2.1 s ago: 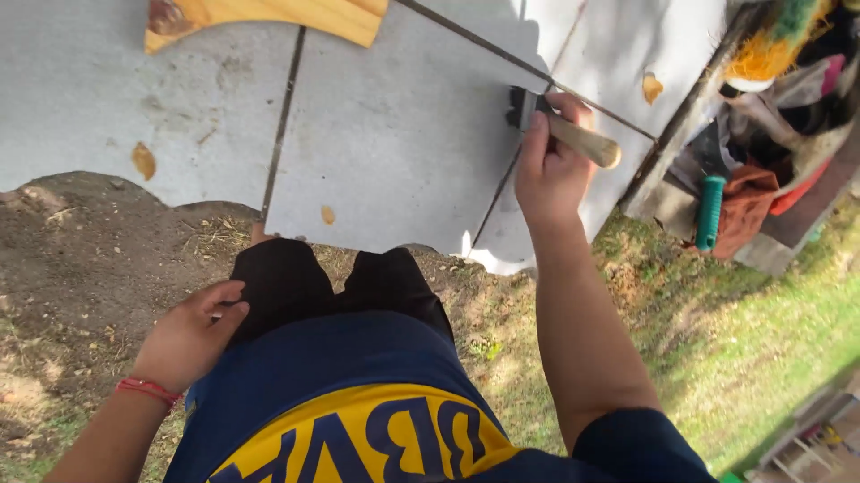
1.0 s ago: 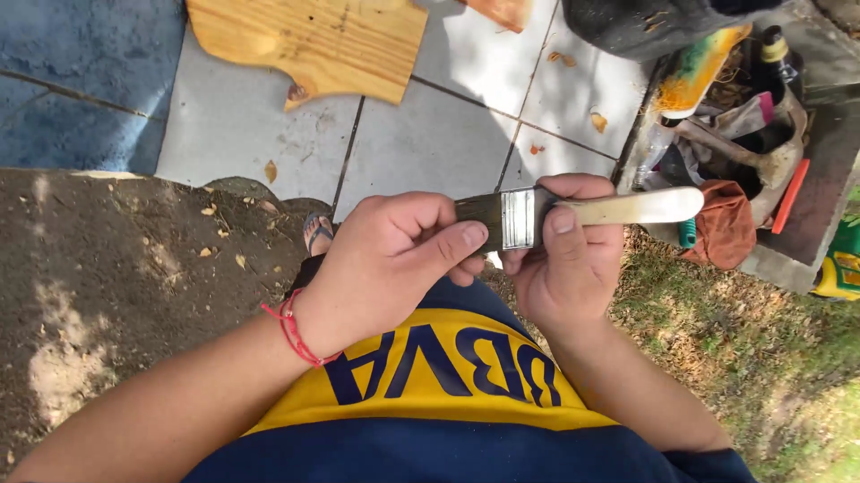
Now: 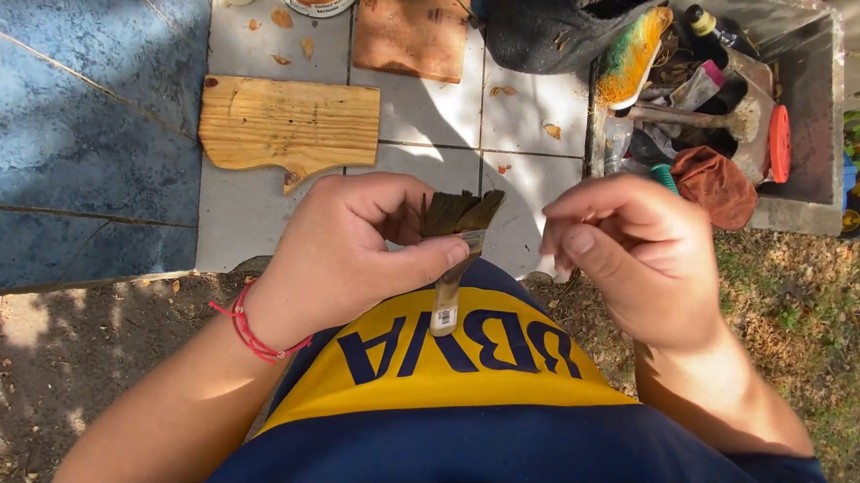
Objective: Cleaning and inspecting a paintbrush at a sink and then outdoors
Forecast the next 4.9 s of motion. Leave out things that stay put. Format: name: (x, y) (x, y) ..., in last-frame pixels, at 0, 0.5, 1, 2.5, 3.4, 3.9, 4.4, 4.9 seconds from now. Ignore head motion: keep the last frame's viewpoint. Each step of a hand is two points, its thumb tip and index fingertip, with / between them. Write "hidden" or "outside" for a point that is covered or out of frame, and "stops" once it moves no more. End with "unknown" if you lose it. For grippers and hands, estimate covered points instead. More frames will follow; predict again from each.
paintbrush with wooden handle and dark bristles: (460, 247) (463, 252) (468, 269) (471, 274) (467, 264) (460, 261) (458, 262) (457, 277)
left hand: (466, 250)/(443, 247) (474, 260)/(460, 248) (480, 283)/(463, 262) (473, 281)/(474, 273) (465, 277)/(451, 309) (460, 272)/(447, 300) (458, 271)/(444, 300) (459, 291)/(438, 307)
right hand: (559, 240)/(548, 228) (492, 207)/(499, 195) (503, 241)/(499, 190) (519, 254)/(507, 226) (514, 237)/(527, 213) (501, 260)/(509, 222) (504, 271)/(513, 223) (491, 282)/(479, 252)

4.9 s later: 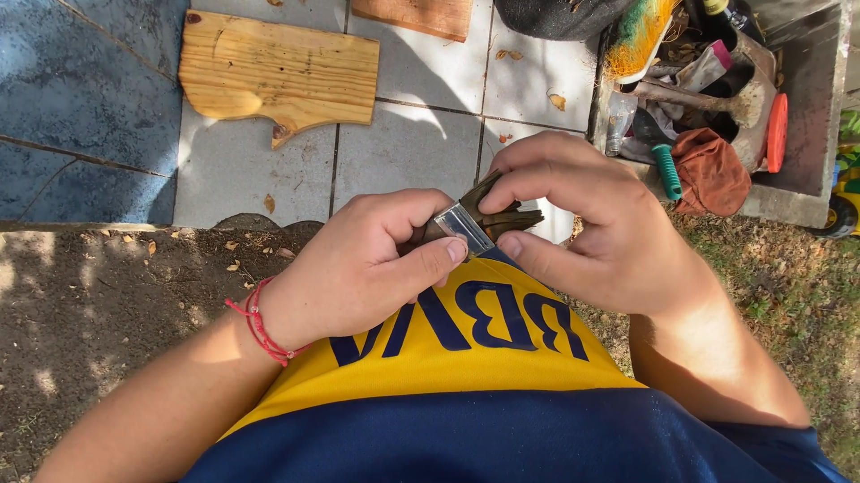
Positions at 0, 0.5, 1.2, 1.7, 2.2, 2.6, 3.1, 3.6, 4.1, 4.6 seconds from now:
paintbrush with wooden handle and dark bristles: (464, 229) (456, 228) (456, 229) (452, 233) (453, 241) (449, 240) (457, 240) (443, 223) (443, 202) (444, 199)
left hand: (465, 244)/(440, 261) (459, 240)/(428, 265) (460, 242)/(432, 267) (457, 245)/(427, 270) (459, 255)/(427, 275) (452, 254)/(426, 285) (461, 253)/(438, 281) (449, 232)/(430, 267) (447, 217)/(433, 249) (449, 214)/(443, 239)
right hand: (500, 235)/(489, 203) (499, 245)/(500, 229) (489, 222)/(496, 215) (482, 218)/(476, 223) (484, 232)/(450, 115) (515, 233)/(491, 112) (486, 238)/(483, 159) (529, 286)/(562, 113) (550, 287)/(553, 132) (564, 251)/(554, 84)

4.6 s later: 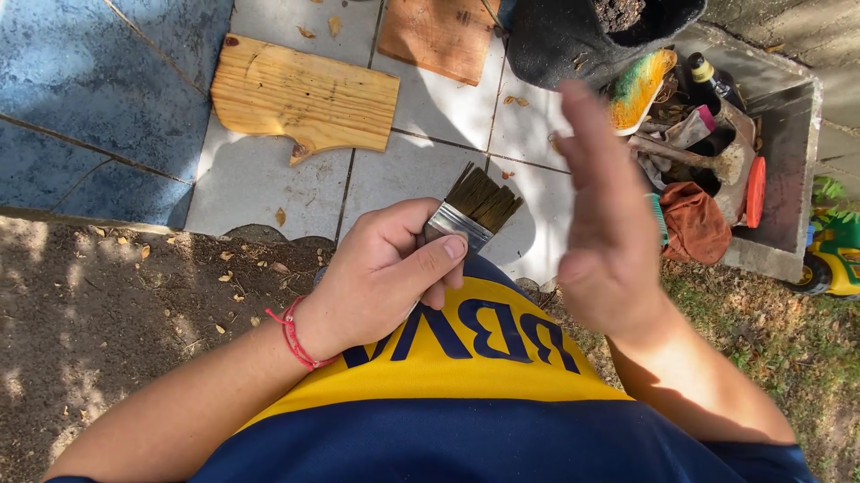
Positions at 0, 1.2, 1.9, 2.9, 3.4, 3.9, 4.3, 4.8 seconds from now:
paintbrush with wooden handle and dark bristles: (458, 227) (457, 215) (451, 228) (453, 229) (451, 231) (451, 238) (448, 242) (447, 234)
left hand: (462, 240)/(454, 262) (451, 207)/(454, 185) (451, 230)/(462, 193) (437, 209)/(446, 179) (445, 211)/(450, 200) (452, 227)/(449, 208) (458, 240)/(484, 155) (432, 249)/(497, 144)
right hand: (567, 278)/(565, 138) (462, 236)/(450, 242) (457, 250)/(459, 266) (467, 247)/(470, 273) (467, 253)/(471, 271) (464, 259)/(466, 274) (455, 264)/(466, 278) (461, 252)/(466, 275)

